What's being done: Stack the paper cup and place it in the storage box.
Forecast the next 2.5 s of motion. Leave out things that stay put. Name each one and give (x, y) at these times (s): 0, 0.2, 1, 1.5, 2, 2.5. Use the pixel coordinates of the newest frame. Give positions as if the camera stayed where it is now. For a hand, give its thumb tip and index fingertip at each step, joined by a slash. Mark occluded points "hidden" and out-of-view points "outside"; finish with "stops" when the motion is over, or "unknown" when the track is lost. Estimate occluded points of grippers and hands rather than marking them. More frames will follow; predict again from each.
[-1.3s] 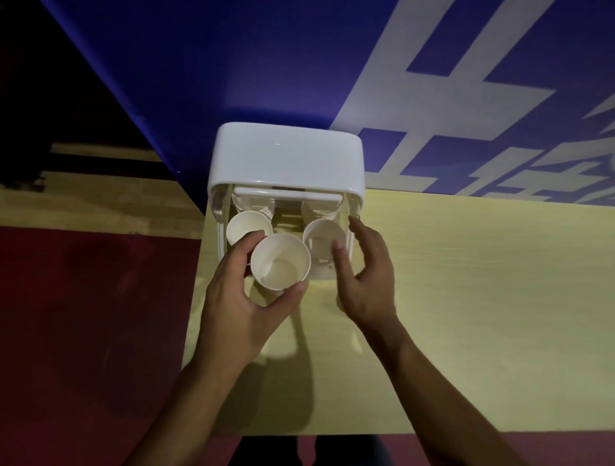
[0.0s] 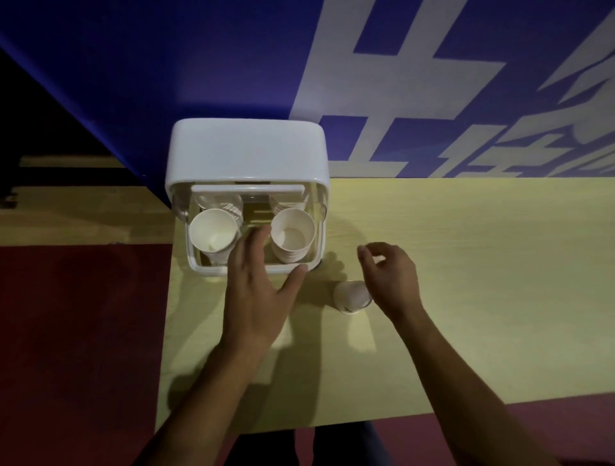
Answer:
white paper cup: (352, 296) (350, 297) (423, 289) (303, 220) (286, 224) (291, 231)
left hand: (305, 266)/(269, 228) (325, 310)/(316, 296) (419, 304)/(384, 257) (309, 239)/(269, 195) (295, 247)/(275, 209) (294, 249)/(277, 215)
right hand: (360, 246)/(365, 246) (343, 271)/(366, 272) (418, 288)/(404, 262) (309, 225)/(311, 185) (296, 236)/(302, 203) (300, 243)/(309, 211)

